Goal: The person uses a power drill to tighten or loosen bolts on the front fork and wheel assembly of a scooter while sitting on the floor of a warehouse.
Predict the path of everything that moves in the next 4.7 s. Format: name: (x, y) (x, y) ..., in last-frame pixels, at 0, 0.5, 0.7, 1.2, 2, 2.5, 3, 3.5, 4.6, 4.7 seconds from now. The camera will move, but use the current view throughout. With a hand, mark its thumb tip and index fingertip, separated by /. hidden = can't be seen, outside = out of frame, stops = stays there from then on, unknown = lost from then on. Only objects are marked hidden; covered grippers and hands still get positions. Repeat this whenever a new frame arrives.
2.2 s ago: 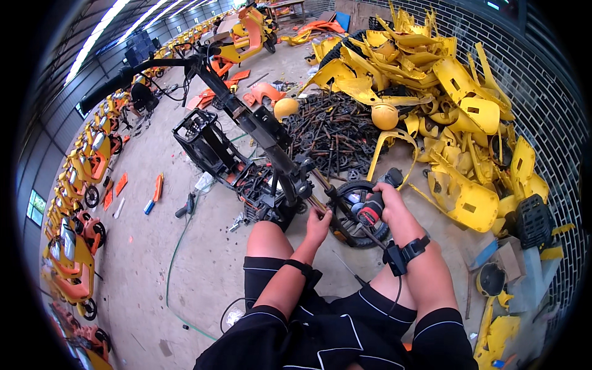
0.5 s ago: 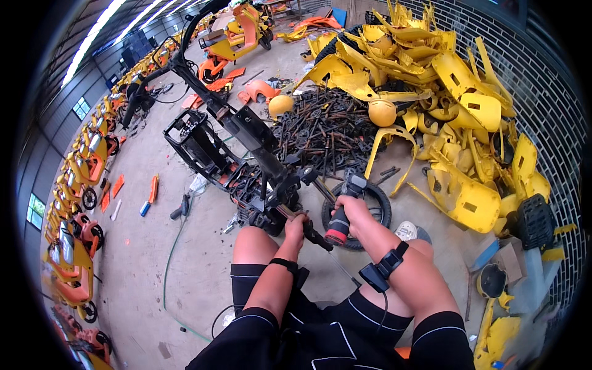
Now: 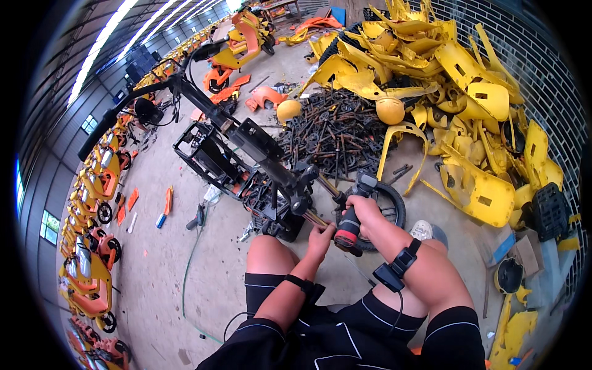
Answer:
grey and red cordless power drill: (355, 212) (366, 215) (373, 215) (376, 212) (365, 194) (392, 205) (393, 189) (388, 196) (375, 197) (376, 196)
black scooter fork and handlebar assembly: (253, 148) (253, 148) (254, 146) (258, 143) (253, 145) (251, 147) (244, 153) (240, 157) (254, 144) (253, 147)
left hand: (332, 223)/(331, 222) (337, 222)/(335, 222) (336, 222)/(332, 223) (319, 228)/(317, 231) (318, 230)/(293, 227) (328, 239)/(304, 230) (324, 238)/(300, 230) (325, 242)/(300, 233) (321, 226)/(315, 224) (318, 225)/(313, 224)
right hand: (347, 202)/(347, 204) (358, 206)/(358, 209) (364, 209)/(364, 210) (368, 205)/(367, 207) (354, 196)/(353, 183) (382, 194)/(379, 195) (392, 172)/(380, 171) (379, 183)/(376, 184) (374, 183)/(368, 179) (376, 184)/(371, 178)

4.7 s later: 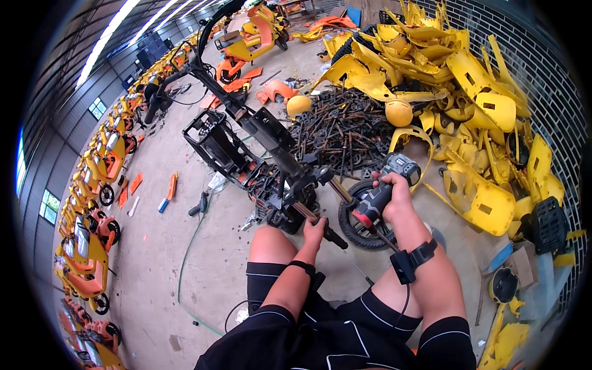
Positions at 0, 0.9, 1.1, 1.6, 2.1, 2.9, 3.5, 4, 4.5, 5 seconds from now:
grey and red cordless power drill: (383, 190) (403, 198) (403, 200) (397, 200) (401, 204) (393, 191) (387, 170) (404, 169) (395, 170) (398, 194)
black scooter fork and handlebar assembly: (266, 135) (273, 134) (274, 133) (272, 134) (271, 136) (261, 138) (259, 152) (283, 157) (267, 151) (269, 147)
left hand: (323, 216)/(318, 215) (350, 226)/(338, 217) (351, 229)/(337, 217) (352, 230)/(341, 223) (355, 230)/(344, 222) (348, 228)/(341, 222) (330, 222)/(329, 214) (348, 218)/(344, 207) (336, 221)/(330, 209) (345, 227)/(331, 217)
right hand: (384, 178)/(379, 173) (401, 187)/(395, 185) (398, 189)/(392, 186) (392, 188)/(386, 186) (399, 192)/(394, 190) (385, 182)/(385, 183) (384, 179)/(385, 182) (399, 178)/(401, 182) (389, 178)/(392, 183) (395, 190)/(391, 192)

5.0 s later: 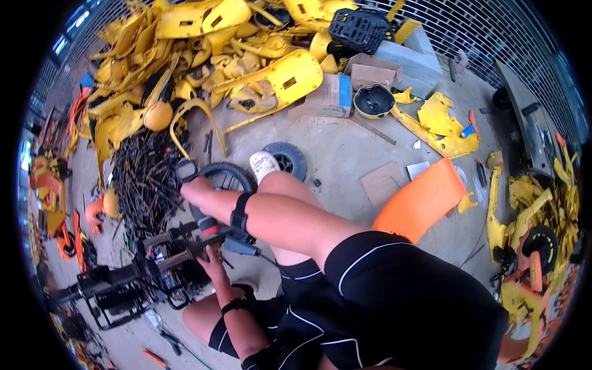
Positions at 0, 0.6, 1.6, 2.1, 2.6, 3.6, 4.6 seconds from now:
grey and red cordless power drill: (192, 185) (199, 207) (186, 212) (180, 231) (176, 243) (178, 245) (169, 244)
black scooter fork and handlebar assembly: (116, 277) (107, 270) (108, 267) (106, 268) (105, 264) stops
left hand: (207, 246)/(197, 250) (215, 245)/(192, 253) (186, 250)/(185, 253) (181, 263)/(182, 265) (181, 261)/(182, 264) (189, 259)/(185, 264) (188, 259)/(185, 263)
right hand: (186, 188)/(189, 191) (187, 208)/(189, 208) (172, 212)/(174, 212) (174, 239)/(176, 242) (172, 250)/(172, 254) (179, 257)/(175, 251) (176, 244)/(157, 236)

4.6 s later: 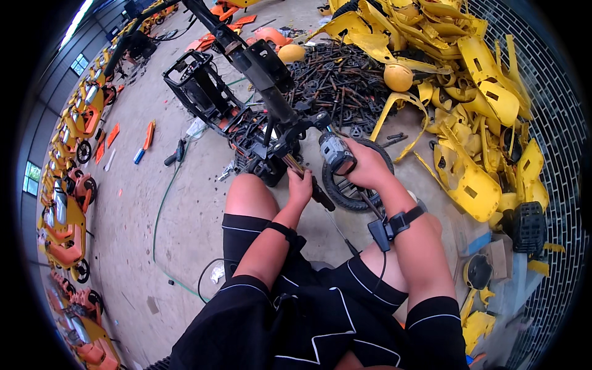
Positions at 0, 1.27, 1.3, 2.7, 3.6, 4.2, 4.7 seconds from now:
grey and red cordless power drill: (339, 157) (354, 153) (353, 153) (356, 151) (358, 146) stops
right hand: (344, 166)/(342, 140) (357, 154)/(343, 136) (357, 153)/(344, 136) (355, 146)/(355, 130) (349, 143)/(350, 130) stops

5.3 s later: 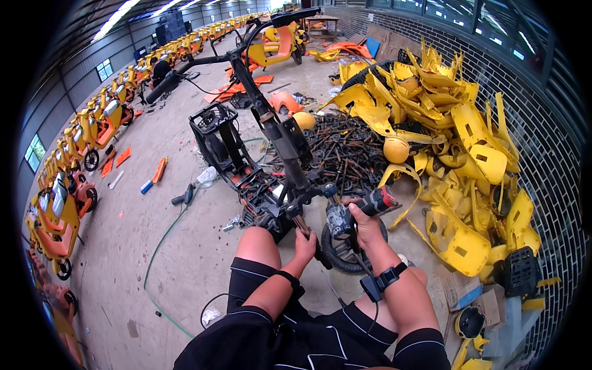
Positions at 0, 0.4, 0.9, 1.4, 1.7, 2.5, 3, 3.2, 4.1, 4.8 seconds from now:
grey and red cordless power drill: (357, 211) (356, 211) (356, 210) (356, 210) (356, 210) (320, 233) (323, 234) (324, 233) (364, 252) (364, 252)
left hand: (313, 231)/(306, 231) (313, 231)/(306, 230) (313, 231)/(305, 232) (313, 231)/(305, 232) (313, 231)/(305, 232) (324, 233)/(319, 228) stops

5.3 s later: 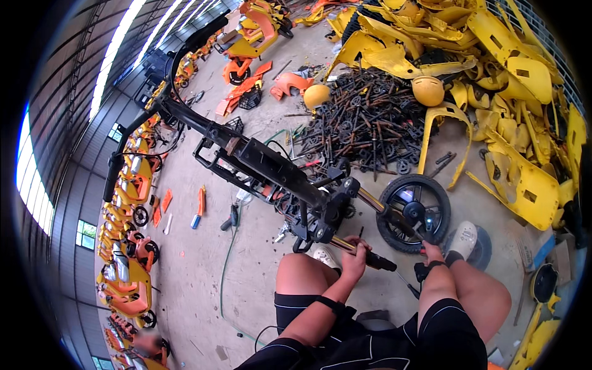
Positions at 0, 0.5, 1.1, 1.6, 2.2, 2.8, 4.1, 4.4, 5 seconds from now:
grey and red cordless power drill: (429, 227) (430, 222) (488, 53) (439, 217) (421, 215) (419, 219) (406, 233) (419, 231) (422, 230)
black scooter fork and handlebar assembly: (266, 166) (273, 164) (291, 142) (284, 145) (256, 188) stops
left hand: (361, 244)/(357, 238) (361, 244)/(357, 238) (366, 238)/(359, 234) (362, 257)/(352, 255) unknown
right hand: (421, 241)/(423, 245) (424, 228)/(422, 234) (495, 134)/(489, 114) (417, 231)/(426, 217) (402, 213)/(406, 217) (400, 218)/(403, 218) (399, 232)/(401, 234) (407, 230)/(408, 232) (407, 227)/(408, 228)

